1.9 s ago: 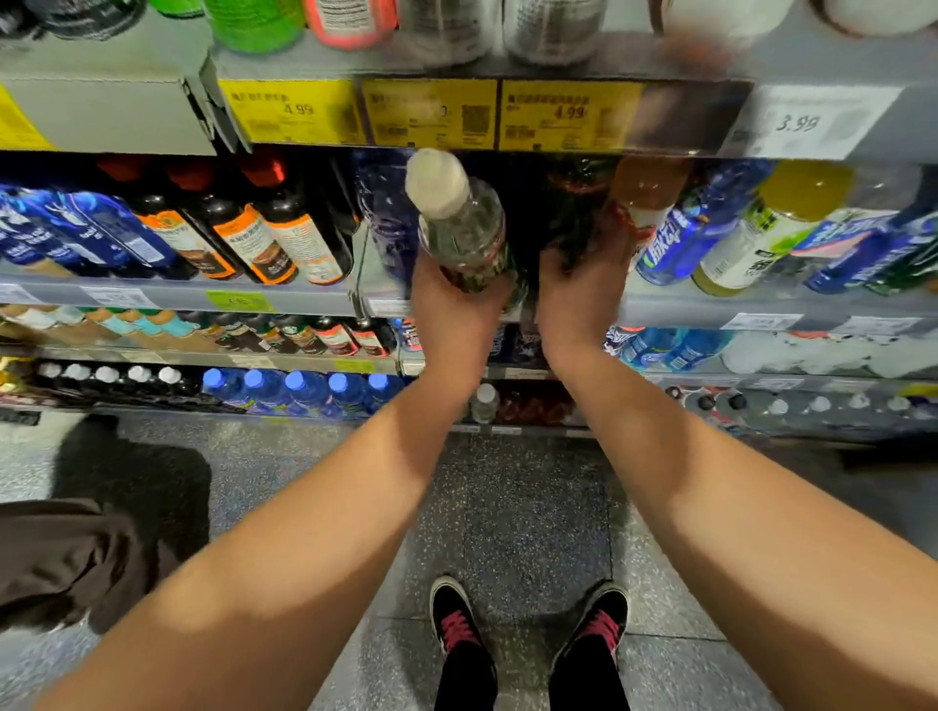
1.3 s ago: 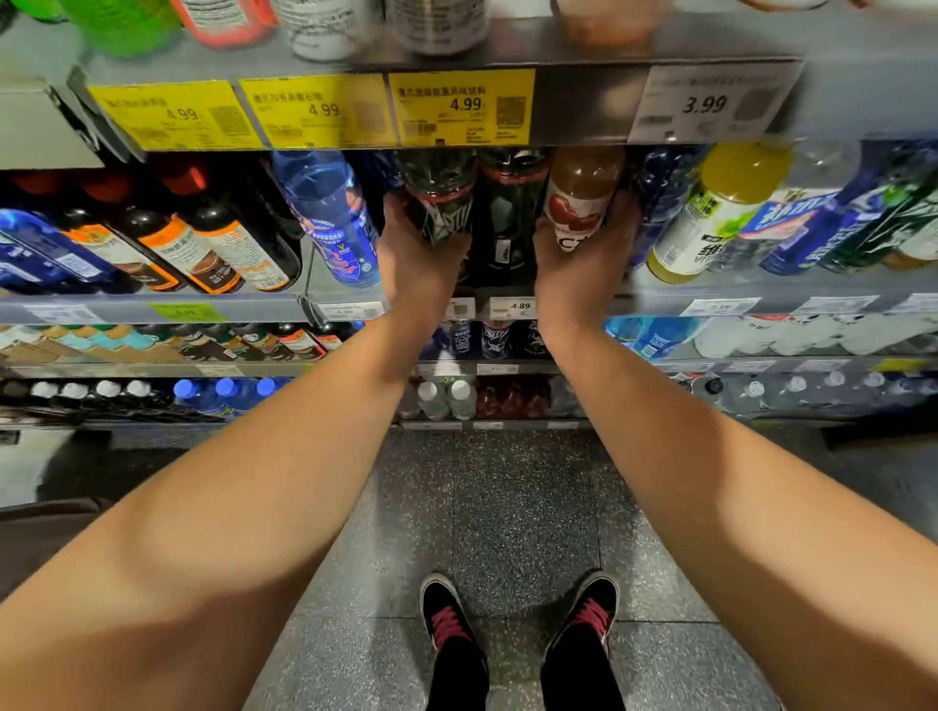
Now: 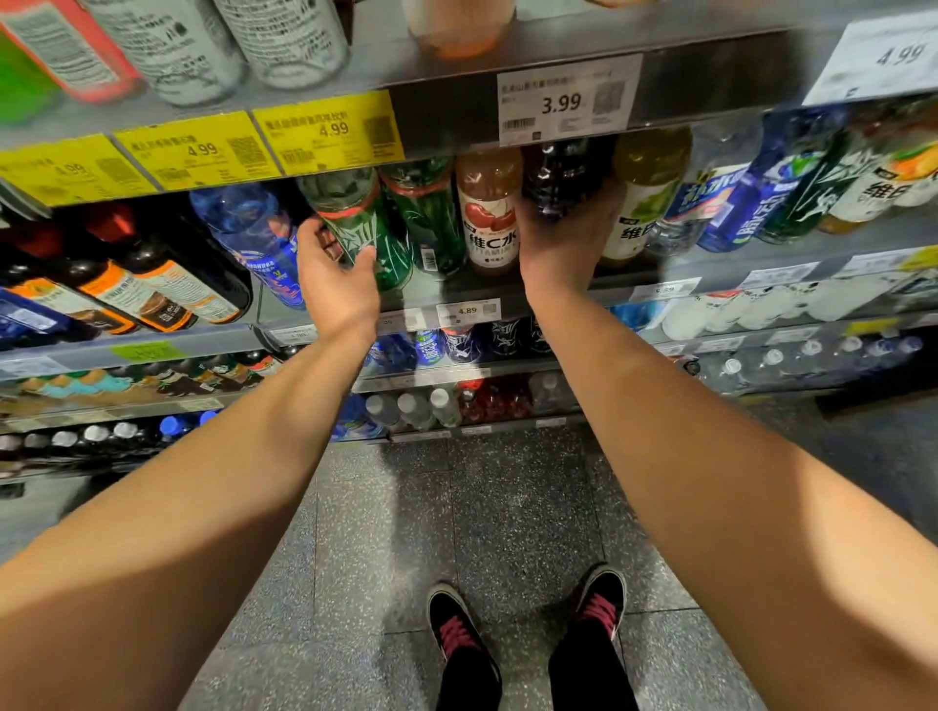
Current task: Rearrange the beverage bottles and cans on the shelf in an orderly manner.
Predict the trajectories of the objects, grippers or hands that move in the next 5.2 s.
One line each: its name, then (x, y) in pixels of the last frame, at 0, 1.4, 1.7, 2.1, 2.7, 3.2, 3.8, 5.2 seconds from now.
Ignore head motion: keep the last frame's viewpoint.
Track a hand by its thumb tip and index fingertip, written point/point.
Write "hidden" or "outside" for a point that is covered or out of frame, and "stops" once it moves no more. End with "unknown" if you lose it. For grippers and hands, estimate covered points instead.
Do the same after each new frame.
green-label bottle with white cap: (359, 227) (526, 213) (554, 201) (570, 211) stops
blue bottle with blue cap: (564, 179) (801, 282) (773, 277) (647, 290) (360, 243) (327, 227) (325, 250) (325, 250)
peach vitamin water bottle: (490, 210) (490, 210) (490, 210) (490, 210) (490, 210) (490, 210) (490, 210) (659, 293)
green-label bottle with white cap: (425, 216) (425, 216) (425, 216) (425, 216) (425, 216) (425, 216) (425, 216) (392, 221)
left hand: (370, 246)/(323, 222) (574, 240)/(505, 229) (593, 215)/(521, 207) (507, 263)/(471, 251) (278, 269)/(243, 250) (274, 276)/(230, 262) (367, 293)/(338, 289) (446, 246)/(386, 253)
right hand: (508, 182)/(603, 171) (738, 291)/(803, 261) (724, 296)/(759, 270) (601, 321)/(647, 280) (308, 283)/(365, 223) (287, 253)/(354, 202) (461, 248)/(531, 216) (587, 307)/(631, 281)

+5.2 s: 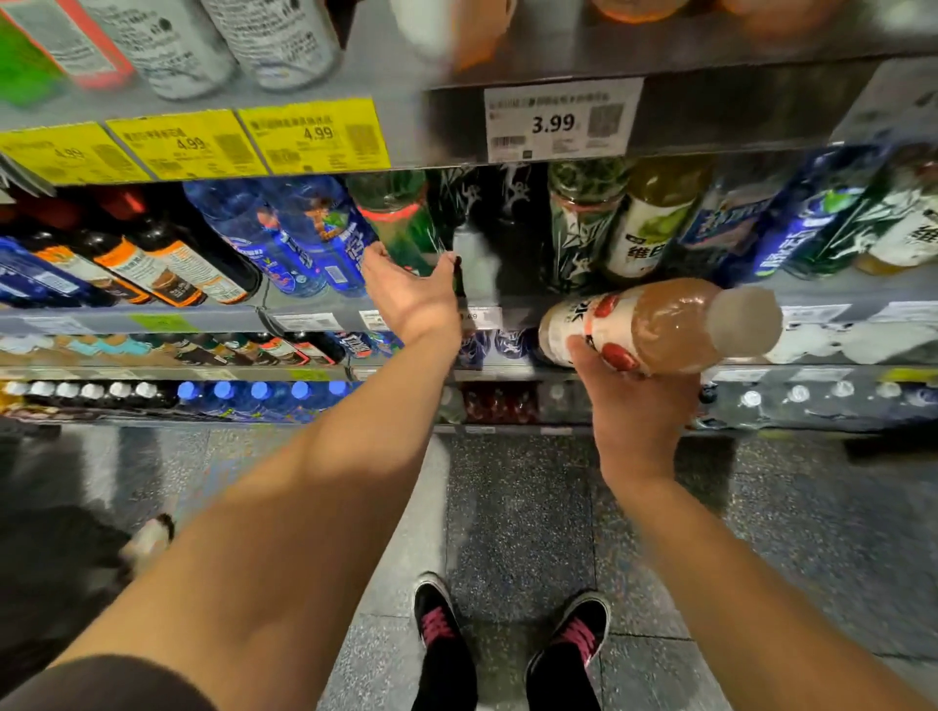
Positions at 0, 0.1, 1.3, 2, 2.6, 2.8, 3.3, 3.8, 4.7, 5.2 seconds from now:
peach vitamin water bottle: (652, 328) (672, 325) outside outside outside outside (894, 221) (870, 219) stops
green-label bottle with white cap: (399, 220) (401, 223) (399, 242) stops
green-label bottle with white cap: (843, 220) (843, 220) (843, 220) (859, 199) (881, 231) (806, 278) (633, 333) (499, 303) (494, 231) (502, 239)
left hand: (451, 250)/(391, 251) (450, 250)/(383, 251) (909, 282)/(830, 244) (911, 208)/(836, 208) (935, 260)/(869, 238) (894, 286)/(811, 270) (726, 334)/(632, 336) (571, 295)/(485, 313) (535, 235)/(460, 216) (599, 276)/(561, 265)
right hand: (577, 333)/(630, 310) (593, 334)/(644, 312) outside outside outside outside (842, 249)/(933, 216) (810, 257)/(923, 238) (743, 264)/(778, 246) (797, 255)/(841, 238)

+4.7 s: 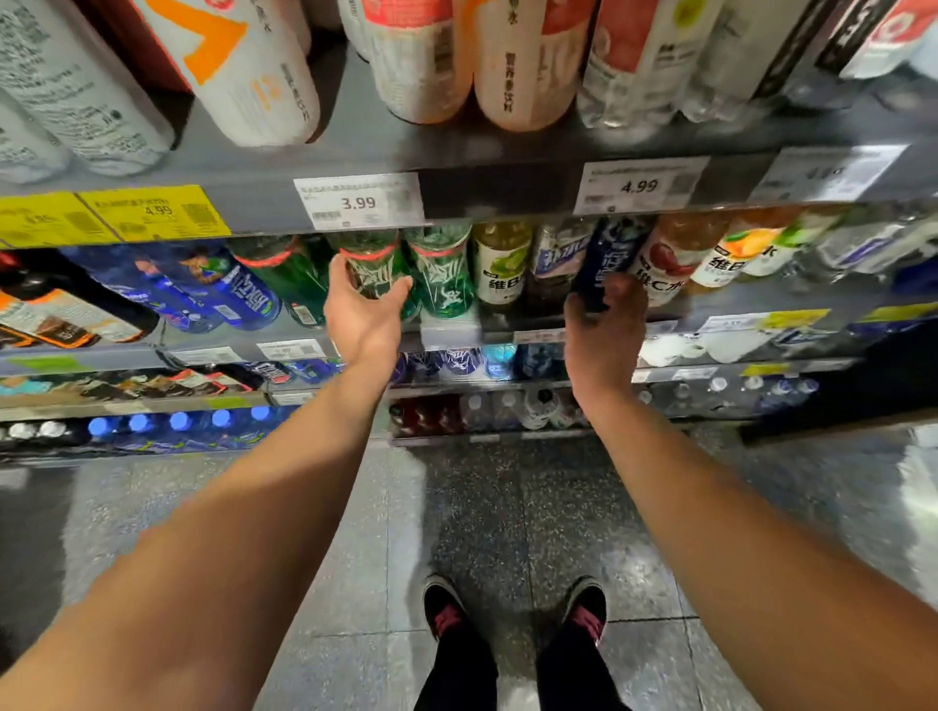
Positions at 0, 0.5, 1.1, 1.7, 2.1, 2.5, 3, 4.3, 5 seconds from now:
clear bottle with blue and pink label: (857, 242) (857, 242) (857, 242) (854, 236) (847, 225) (876, 249) outside (889, 220) (908, 232)
peach vitamin water bottle: (918, 227) (918, 227) (918, 227) (918, 227) (918, 227) (918, 227) (918, 227) (855, 232) (844, 238)
left hand: (406, 272)/(341, 255) (455, 309)/(420, 301) (670, 315)/(643, 290) (686, 291)/(668, 280) (704, 322)/(692, 313) (772, 323)/(767, 319) (907, 245)/(866, 245) (911, 240)/(821, 238) (809, 296)/(767, 278)
right hand: (572, 294)/(601, 278) (615, 285)/(651, 269) (736, 297)/(755, 293) (858, 245)/(914, 228) (843, 239)/(905, 222) (888, 258)/(924, 249) outside (902, 245)/outside (906, 249)/outside

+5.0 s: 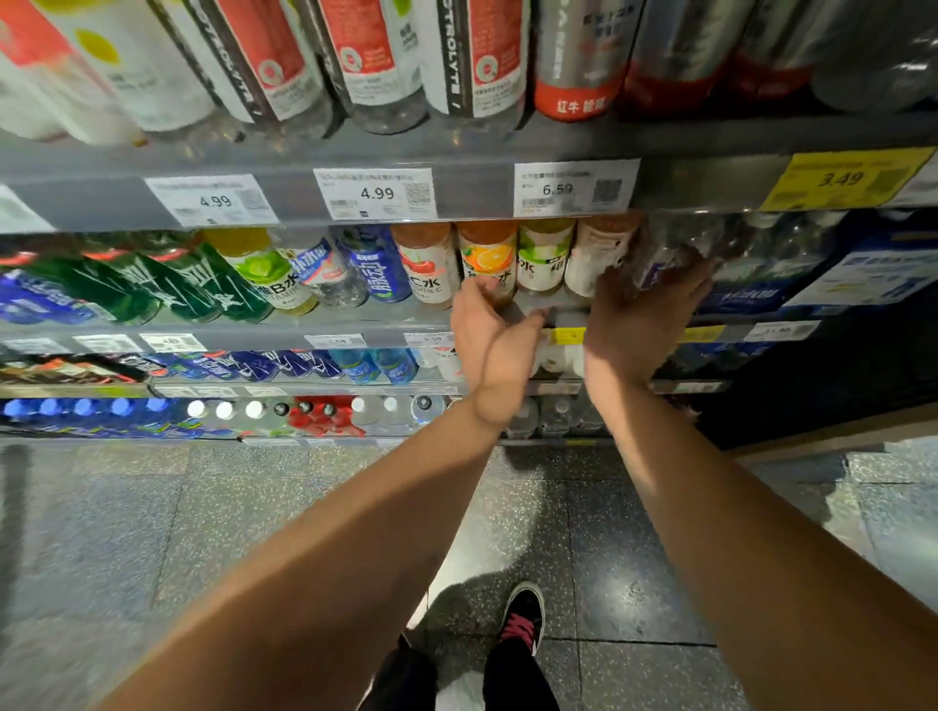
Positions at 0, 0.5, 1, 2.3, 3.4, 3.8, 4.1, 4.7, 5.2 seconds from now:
peach vitamin water bottle: (599, 254) (599, 254) (599, 254) (599, 254) (607, 242) (607, 245) (601, 263) (452, 294) (413, 286)
clear bottle with blue and pink label: (319, 267) (319, 267) (318, 254) (529, 344) (711, 379) (713, 364) (698, 333) (595, 251) (595, 250)
left hand: (543, 313)/(500, 293) (284, 309)/(249, 302) (246, 284)/(214, 282) (447, 324)/(442, 315) (627, 280)/(589, 265) (636, 278)/(582, 254) (633, 295)/(587, 254) (500, 322)/(446, 295) (466, 313)/(408, 285)
right hand: (605, 269)/(688, 263) (301, 299)/(344, 277) (277, 273)/(343, 255) (480, 345)/(555, 329) (668, 384)/(725, 364) (667, 370)/(720, 352) (651, 345)/(713, 325) (571, 278)/(619, 232) (562, 264)/(638, 260)

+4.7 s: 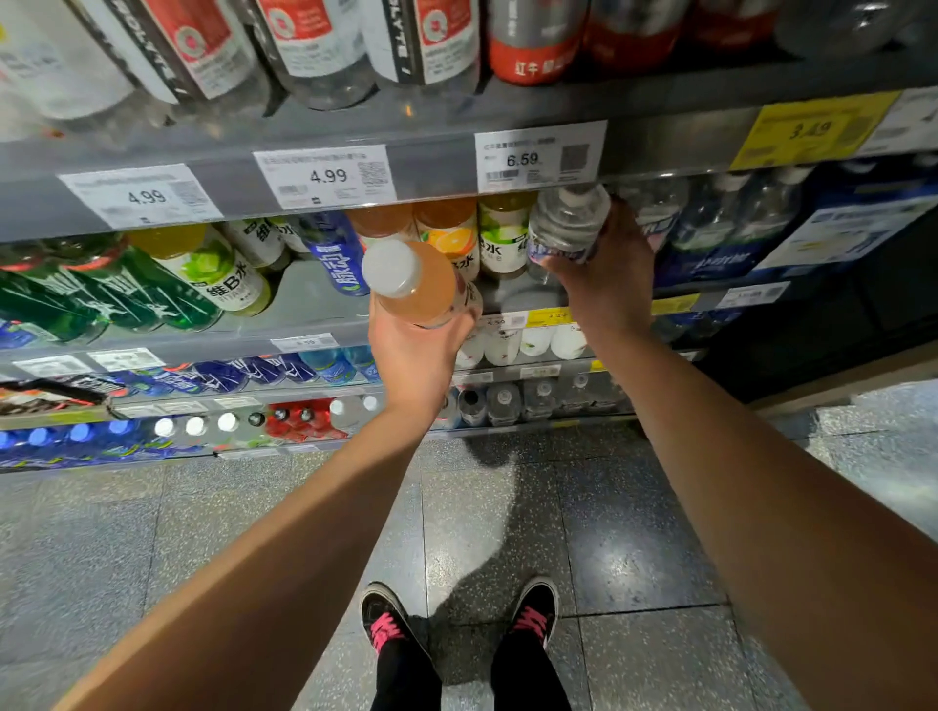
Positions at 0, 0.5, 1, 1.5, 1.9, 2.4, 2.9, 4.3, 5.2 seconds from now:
peach vitamin water bottle: (422, 283) (381, 278) (286, 288) (242, 262) (263, 249) (270, 248) (268, 273) stops
blue bottle with blue cap: (337, 254) (337, 254) (337, 254) (337, 254) (337, 254) (337, 254) (330, 240) (316, 253) outside
left hand: (474, 308)/(415, 284) (438, 301)/(375, 277) (342, 309)/(292, 300) (286, 288)/(239, 278) (287, 268)/(251, 259) (296, 267)/(248, 256) (280, 280)/(220, 288) (209, 306)/(172, 288) outside
right hand: (543, 257)/(589, 205) (533, 243)/(609, 233) (537, 237)/(595, 246) (358, 301)/(371, 304) (340, 308)/(342, 314) (317, 290)/(342, 272) (296, 261)/(355, 237) (254, 281)/(342, 253) outside

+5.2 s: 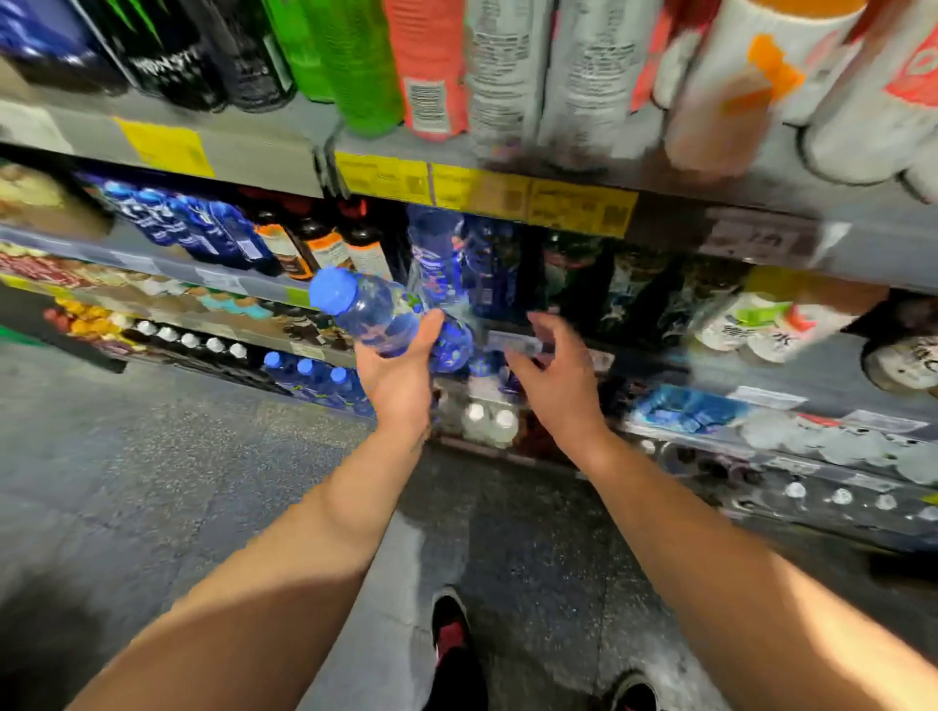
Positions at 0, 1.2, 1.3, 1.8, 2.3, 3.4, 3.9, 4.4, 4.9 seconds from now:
blue bottle with blue cap: (491, 267) (516, 260) (514, 257) (527, 259) stops
blue bottle with blue cap: (438, 252) (438, 252) (438, 252) (438, 252) (448, 248) (476, 269) (485, 266) (478, 252) (472, 260)
blue bottle with blue cap: (388, 318) (375, 264) (370, 268) (353, 273) (343, 279) (387, 257) (406, 245) (418, 241) (415, 246)
left hand: (436, 320)/(399, 318) (416, 276)/(385, 271) (412, 278)/(381, 274) (396, 283)/(370, 279) (382, 294)/(357, 292) (425, 285)/(371, 260) (441, 270)/(388, 231) (446, 265)/(397, 241) (444, 277)/(401, 274)
right hand: (508, 349)/(528, 316) (480, 281)/(548, 262) (480, 280)/(546, 261) (442, 289)/(485, 287) (432, 275)/(477, 260) (444, 297)/(508, 282) (452, 287)/(519, 276) (452, 279)/(512, 261) (497, 311)/(506, 312)

